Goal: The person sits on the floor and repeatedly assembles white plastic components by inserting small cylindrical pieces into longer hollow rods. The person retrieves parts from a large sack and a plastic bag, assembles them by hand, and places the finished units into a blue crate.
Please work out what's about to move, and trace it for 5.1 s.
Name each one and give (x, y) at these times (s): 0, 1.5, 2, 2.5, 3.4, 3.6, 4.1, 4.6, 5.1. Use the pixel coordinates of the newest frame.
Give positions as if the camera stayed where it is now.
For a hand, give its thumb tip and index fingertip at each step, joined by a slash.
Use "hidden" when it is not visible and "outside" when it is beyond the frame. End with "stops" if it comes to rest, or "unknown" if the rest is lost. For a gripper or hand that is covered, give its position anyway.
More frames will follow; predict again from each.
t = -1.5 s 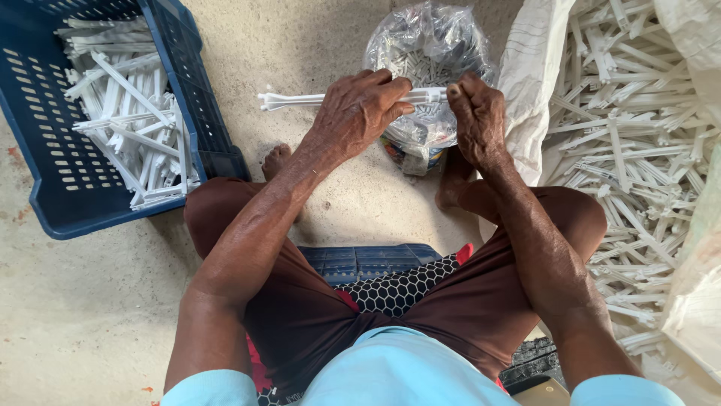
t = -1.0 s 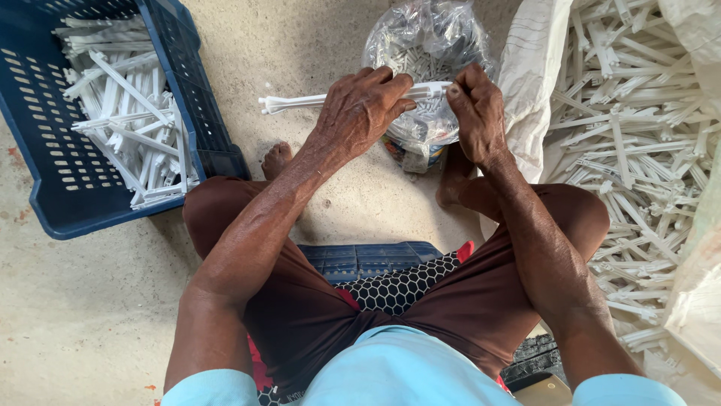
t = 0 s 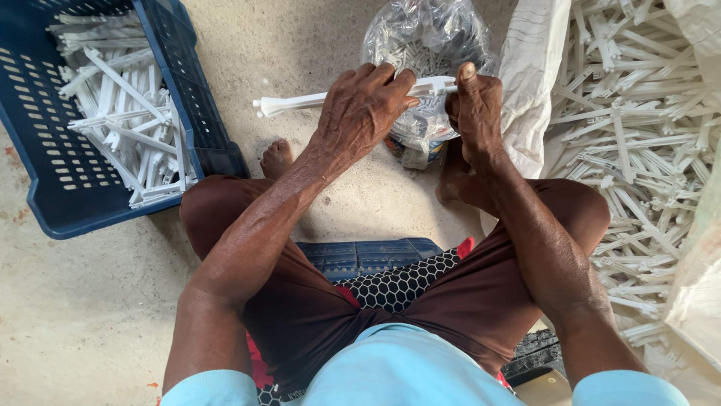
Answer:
long white plastic rod: (356, 96) (120, 61) hidden hidden hidden hidden hidden hidden hidden
long white plastic rod: hidden hidden hidden hidden (503, 162) (371, 97) (353, 101) (361, 115) (360, 115)
small white cylindrical pin: hidden hidden hidden hidden hidden (470, 120) (451, 97) (464, 90) (446, 97)
left hand: (413, 108)/(406, 80) (157, 44)/(109, 6) (261, 58)/(240, 28) (305, 43)/(287, 18) (462, 166)/(484, 136) (398, 96)/(396, 76) (381, 90)/(375, 73) (390, 103)/(384, 112) (394, 108)/(389, 112)
right hand: (468, 68)/(465, 107) (507, 81)/(503, 94) (634, 194)/(625, 201) (539, 223)/(539, 219) (522, 153)/(525, 132) (475, 107)/(469, 73) (457, 92)/(453, 90) (481, 89)/(482, 80) (452, 100)/(457, 89)

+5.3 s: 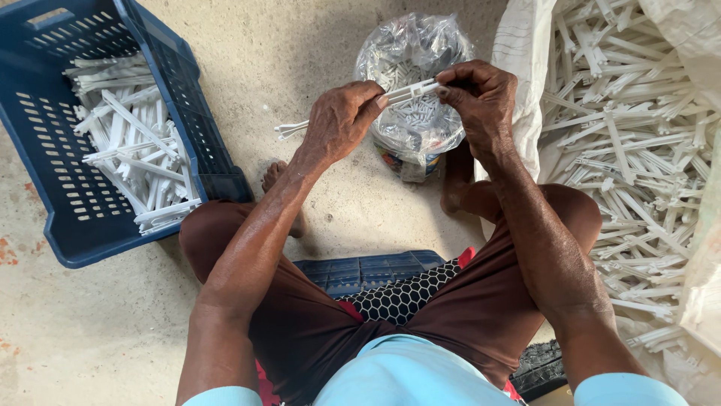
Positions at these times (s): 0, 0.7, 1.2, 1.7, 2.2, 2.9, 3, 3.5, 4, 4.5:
right hand: (436, 90)/(439, 80) (434, 83)/(441, 84) (437, 72)/(442, 102) (434, 78)/(441, 107) (436, 74)/(440, 85) (443, 74)/(447, 87) (436, 77)/(441, 95) stops

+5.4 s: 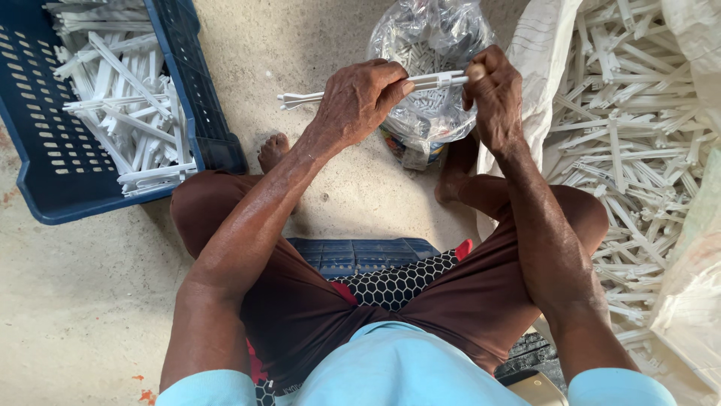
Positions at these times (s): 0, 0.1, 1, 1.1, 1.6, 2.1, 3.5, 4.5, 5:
long white plastic rod: (371, 90) (369, 91) (364, 90) (363, 89) (364, 91) (363, 90) (274, 78) hidden hidden
left hand: (412, 87)/(398, 91) (411, 87)/(399, 90) (415, 91)/(397, 92) (413, 90)/(398, 92) (412, 92)/(397, 94) (412, 89)/(394, 94) (290, 79)/(272, 59) (238, 99)/(233, 89) unknown
right hand: (482, 66)/(473, 86) (467, 73)/(473, 89) (463, 71)/(461, 96) (461, 73)/(460, 97) (461, 66)/(462, 98) (458, 66)/(465, 87) (452, 94)/(455, 109) (592, 260)/(596, 258) (561, 261)/(560, 245)

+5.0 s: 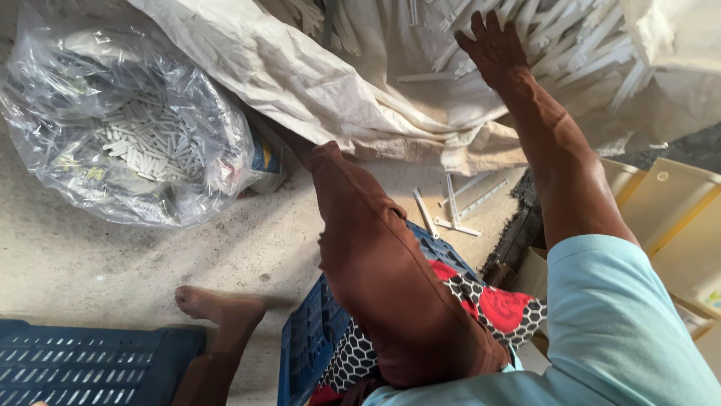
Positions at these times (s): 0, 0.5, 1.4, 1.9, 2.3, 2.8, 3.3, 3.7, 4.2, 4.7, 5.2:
long white plastic rod: hidden hidden (206, 379) outside outside outside outside outside (50, 403) (54, 377) (62, 370)
long white plastic rod: hidden hidden (181, 389) outside outside outside outside outside outside (15, 388) (27, 386)
handful of small white pins: hidden hidden hidden hidden hidden (206, 94) (209, 89) (189, 104) (134, 186) (113, 251) (112, 274)
right hand: (474, 47)/(458, 31) (448, 80)/(434, 74) outside/(133, 386) (175, 130)/(170, 125) (230, 119)/(224, 119) (194, 87)/(184, 84) (188, 65)/(175, 72) (169, 84)/(162, 86) (100, 169)/(94, 178) (43, 244)/(56, 237) (23, 272)/(15, 268)

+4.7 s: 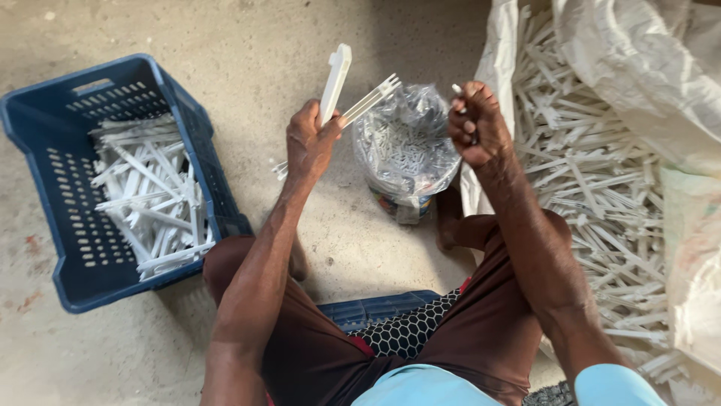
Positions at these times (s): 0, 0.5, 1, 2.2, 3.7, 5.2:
long white plastic rod: (337, 126) (354, 126) (363, 130) (362, 137) stops
long white plastic rod: (328, 111) (340, 114) (347, 121) (354, 129) stops
handful of small white pins: (464, 113) (465, 114) hidden hidden (462, 127) (472, 125)
left hand: (345, 117)/(336, 117) (358, 123)/(351, 120) (365, 128)/(358, 126) (372, 133)/(364, 132) (363, 132)/(357, 132) (365, 137)/(361, 135)
right hand: (470, 86)/(469, 90) (457, 84)/(461, 81) (439, 103)/(439, 103) (434, 111)/(440, 112) (475, 109)/(467, 111) (477, 95)/(470, 109)

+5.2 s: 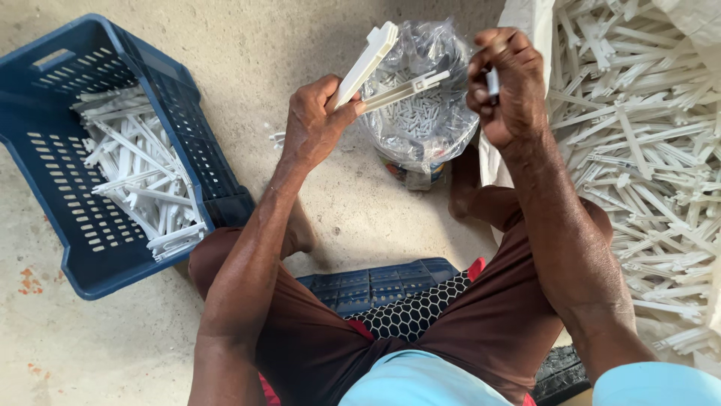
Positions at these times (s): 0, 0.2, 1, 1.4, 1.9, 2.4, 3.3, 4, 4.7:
handful of small white pins: (492, 82) (468, 101) hidden hidden hidden hidden hidden hidden hidden
right hand: (499, 42)/(490, 61) (455, 68)/(451, 68) (441, 72)/(448, 83) (449, 64)/(445, 89) (437, 69)/(440, 93) (444, 68)/(446, 88) (454, 67)/(452, 88) (442, 71)/(446, 91) (450, 61)/(448, 90)

